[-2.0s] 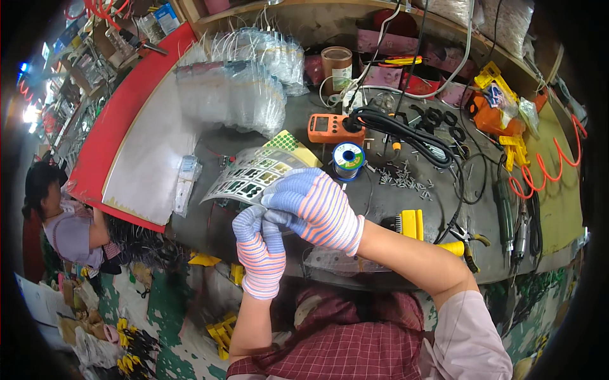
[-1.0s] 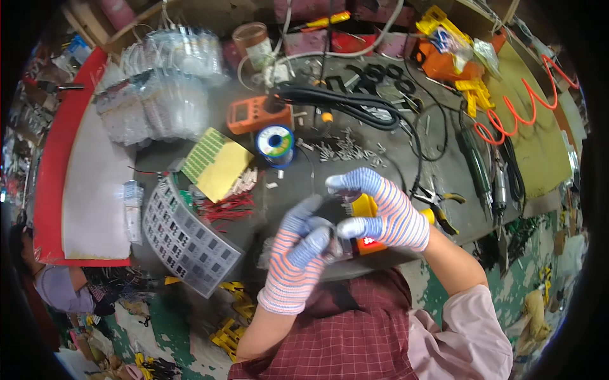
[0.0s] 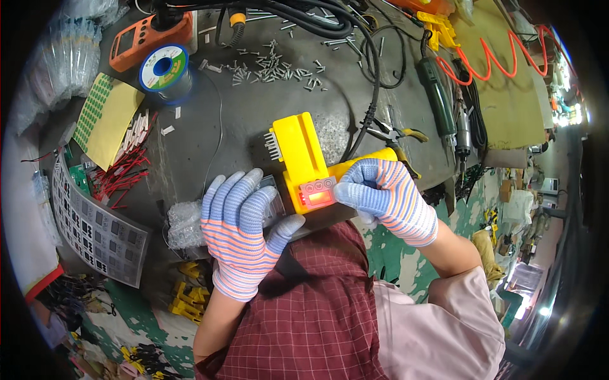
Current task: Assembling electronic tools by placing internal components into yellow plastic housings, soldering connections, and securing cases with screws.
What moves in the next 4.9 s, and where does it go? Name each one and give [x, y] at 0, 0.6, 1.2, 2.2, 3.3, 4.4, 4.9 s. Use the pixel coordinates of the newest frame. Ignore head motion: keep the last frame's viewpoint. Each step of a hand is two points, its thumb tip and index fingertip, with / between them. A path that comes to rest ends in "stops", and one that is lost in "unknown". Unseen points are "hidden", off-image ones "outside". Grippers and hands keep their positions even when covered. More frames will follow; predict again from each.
sheet of control panel stickers: [97, 228] [97, 228] [97, 228] [97, 228] [97, 228] [97, 228] [118, 201]
bundled black power cord: [300, 11] [300, 11] [300, 11] [300, 11] [300, 11] outside outside
left hand: [300, 217]/[269, 190] [302, 216]/[270, 193] [300, 220]/[290, 192] unknown
right hand: [337, 190]/[339, 198] [331, 191]/[335, 199] [327, 196]/[339, 196] [330, 213]/[316, 182] [333, 214]/[315, 185] [169, 15]/outside outside

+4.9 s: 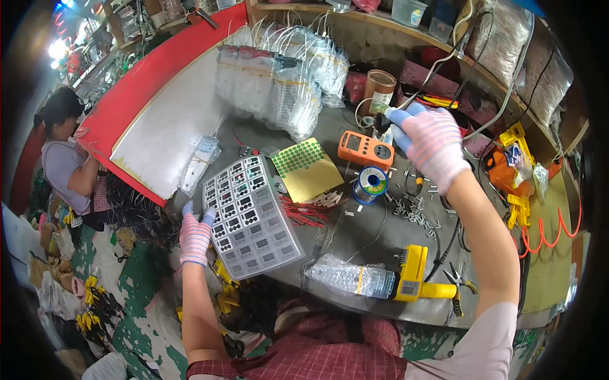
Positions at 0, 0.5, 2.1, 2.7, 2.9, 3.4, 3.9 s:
sheet of control panel stickers: [249, 217] [266, 158] [271, 186] stops
yellow heat gun with bubble-wrapped nozzle: [410, 282] [410, 282] [381, 287] [382, 294] [386, 291] [373, 281] [370, 283]
bundled black power cord: [455, 157] [541, 234] [500, 277] stops
left hand: [207, 211]/[192, 203] [214, 149]/[205, 137] [351, 295]/[355, 261] [376, 290]/[400, 283] [385, 288]/[403, 283] [382, 318]/[401, 288] [388, 317]/[408, 292]
right hand: [403, 134]/[400, 122] [548, 223]/[555, 205] [441, 288]/[445, 280] [438, 299]/[435, 290] [437, 298]/[435, 289] [413, 298]/[423, 293] [511, 209]/[518, 198]

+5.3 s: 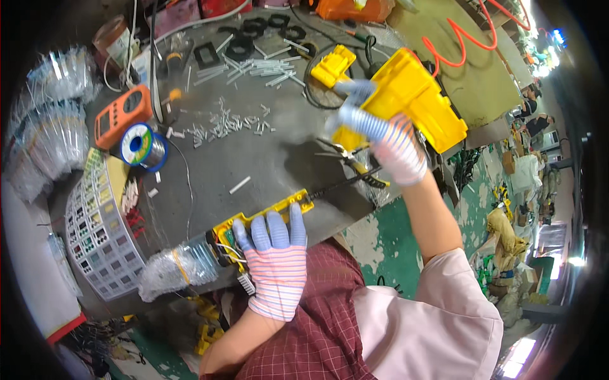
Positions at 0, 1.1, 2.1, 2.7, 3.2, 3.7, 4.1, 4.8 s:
yellow heat gun with bubble-wrapped nozzle: [234, 237] [246, 245] [237, 230] [225, 217] [243, 232] [241, 232] [238, 240] [238, 241]
yellow plastic housing half: [409, 98] [264, 246] [248, 231] [233, 214] [255, 235] [247, 234] [244, 242] [244, 243]
left hand: [293, 238]/[290, 208] [314, 254]/[311, 240] [252, 261]/[257, 243] [258, 267]/[246, 244] [276, 261]/[266, 262] [221, 225]/[214, 212] [215, 238]/[211, 225] [227, 160]/[230, 149]
right hand: [343, 115]/[339, 88] [287, 243]/[266, 207] [276, 215]/[255, 192] [176, 301]/[142, 239] [180, 193]/[170, 147] [275, 220]/[269, 186] [266, 214]/[264, 184] [273, 122]/[278, 114]

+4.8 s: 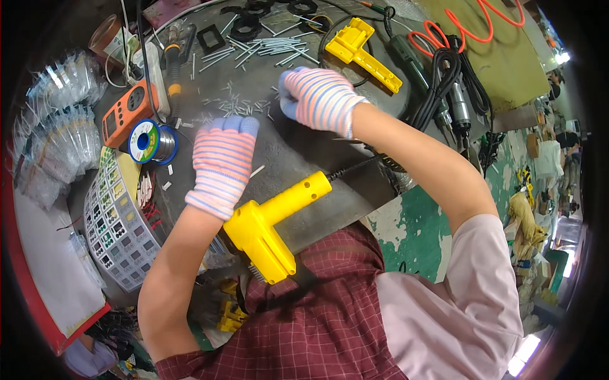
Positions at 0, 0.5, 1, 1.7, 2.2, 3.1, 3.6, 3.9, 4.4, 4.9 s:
yellow heat gun with bubble-wrapped nozzle: [253, 230] [253, 230] [253, 230] [253, 230] [253, 232] [259, 224] [249, 231] [256, 240] [268, 243] [252, 238]
yellow plastic housing half: [259, 232] [259, 232] [259, 232] [259, 232] [259, 234] [263, 225] [255, 233] [261, 244] [272, 245] [257, 240]
left hand: [241, 144]/[243, 132] [210, 202]/[206, 189] [272, 287]/[265, 283] [283, 283]/[280, 281] [244, 230]/[226, 206] [268, 117]/[268, 106] [260, 132]/[266, 118] [301, 187]/[301, 178] [295, 214]/[291, 177] [271, 91]/[266, 78]
right hand: [287, 103]/[292, 93] [269, 127]/[261, 117] [302, 276]/[294, 269] [235, 219]/[245, 201] [265, 138]/[263, 123] [326, 151]/[320, 139] [315, 212]/[321, 200] [316, 210]/[329, 193] [323, 202]/[315, 199] [314, 61]/[323, 51]

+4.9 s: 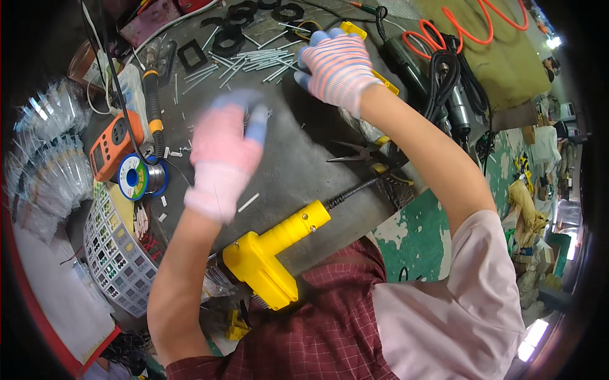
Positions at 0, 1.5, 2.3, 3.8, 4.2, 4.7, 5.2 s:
yellow heat gun with bubble-wrapped nozzle: [253, 260] [253, 260] [267, 255] [275, 246] [278, 242] [273, 239] [271, 240]
yellow plastic housing half: [259, 262] [259, 262] [273, 256] [283, 243] [285, 240] [280, 236] [278, 237]
dark green electric screwdriver: [406, 63] [406, 63] [406, 63] [423, 236] [300, 283] [361, 266] [363, 313]
left hand: [260, 112]/[253, 98] [263, 225]/[269, 215] [282, 238]/[272, 232] [301, 239]/[286, 214] [302, 237]/[284, 212] [304, 233]/[286, 208] [314, 225]/[294, 214]
right hand: [305, 74]/[313, 61] [291, 256]/[291, 243] [352, 185]/[351, 162] [393, 227]/[353, 200] [301, 257]/[310, 205] [317, 247]/[324, 180] [342, 262]/[344, 241]

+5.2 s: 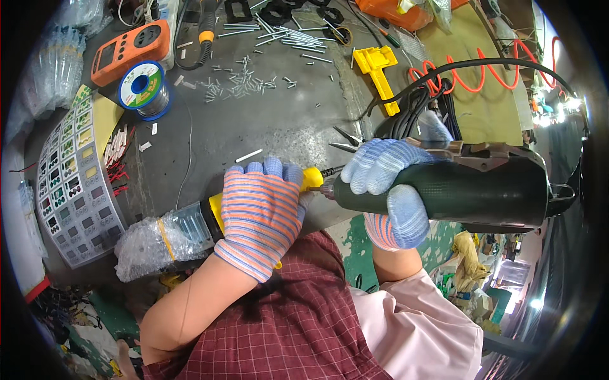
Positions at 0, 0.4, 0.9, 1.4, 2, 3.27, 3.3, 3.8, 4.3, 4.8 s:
yellow heat gun with bubble-wrapped nozzle: [247, 209] [247, 210] [248, 215] [243, 216] [246, 211] [234, 181] [234, 182] [232, 181] stops
yellow plastic housing half: [257, 207] [256, 208] [256, 215] [249, 218] [253, 213] [241, 183] [241, 184] [239, 182] stops
dark green electric screwdriver: [452, 188] [430, 189] [481, 208] [428, 177] [213, 176] [399, 280] [394, 282] [377, 281] outside [307, 342]
left hand: [303, 199]/[287, 182] [290, 191]/[286, 185] [279, 210]/[275, 173] [243, 230]/[226, 191] [266, 264]/[267, 240] [220, 215]/[226, 178] [218, 211]/[218, 170] [213, 202]/[194, 154] [217, 201]/[200, 152] [216, 196]/[197, 149]
right hand: [385, 193]/[375, 185] [351, 197]/[370, 154] [434, 203]/[433, 95] [442, 195]/[423, 66] [253, 260]/[240, 63] [343, 228]/[334, 221] [334, 226]/[324, 219] [303, 251]/[295, 237] [242, 301]/[251, 265] [254, 261]/[230, 249]

